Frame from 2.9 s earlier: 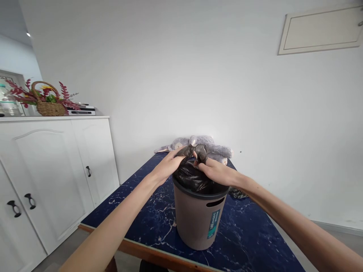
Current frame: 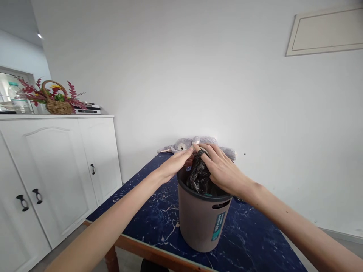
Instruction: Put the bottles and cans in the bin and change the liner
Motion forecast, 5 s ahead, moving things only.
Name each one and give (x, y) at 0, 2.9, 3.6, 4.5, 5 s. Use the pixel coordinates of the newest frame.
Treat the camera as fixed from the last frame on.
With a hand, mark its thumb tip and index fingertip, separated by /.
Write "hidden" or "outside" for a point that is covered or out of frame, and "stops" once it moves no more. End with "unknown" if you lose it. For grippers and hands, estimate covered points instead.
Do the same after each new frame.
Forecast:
left hand: (198, 149)/(203, 153) (195, 159)/(194, 164) (155, 196)/(158, 205) (178, 235)/(179, 242) outside/(236, 262)
right hand: (215, 168)/(192, 148) (228, 175)/(233, 178) (208, 170)/(201, 171) unknown

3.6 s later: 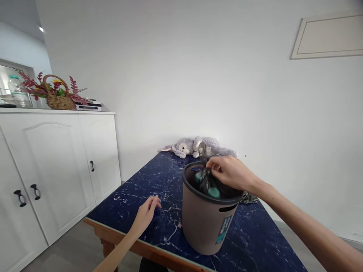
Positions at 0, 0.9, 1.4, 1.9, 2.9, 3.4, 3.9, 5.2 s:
filled black trash bag: (209, 183) hidden hidden (261, 213) (264, 224) stops
left hand: (158, 195)/(161, 204) (182, 235)/(184, 243) outside/(241, 265) (221, 252)/(225, 243) (163, 208)/(163, 198) (161, 205)/(162, 196) stops

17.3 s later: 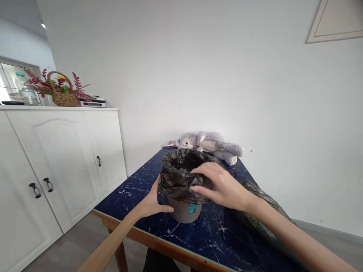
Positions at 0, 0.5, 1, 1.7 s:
taupe plastic waste bin: (185, 196) (201, 174) (228, 168) (229, 167)
empty black bin liner: (187, 174) (203, 156) (232, 153) (235, 154)
left hand: (172, 208)/(160, 175) (164, 205)/(160, 189) (165, 204)/(161, 190) (164, 202)/(162, 191)
right hand: (196, 185)/(192, 174) (205, 164)/(209, 160) (236, 164)/(256, 149) (217, 234)/(209, 228)

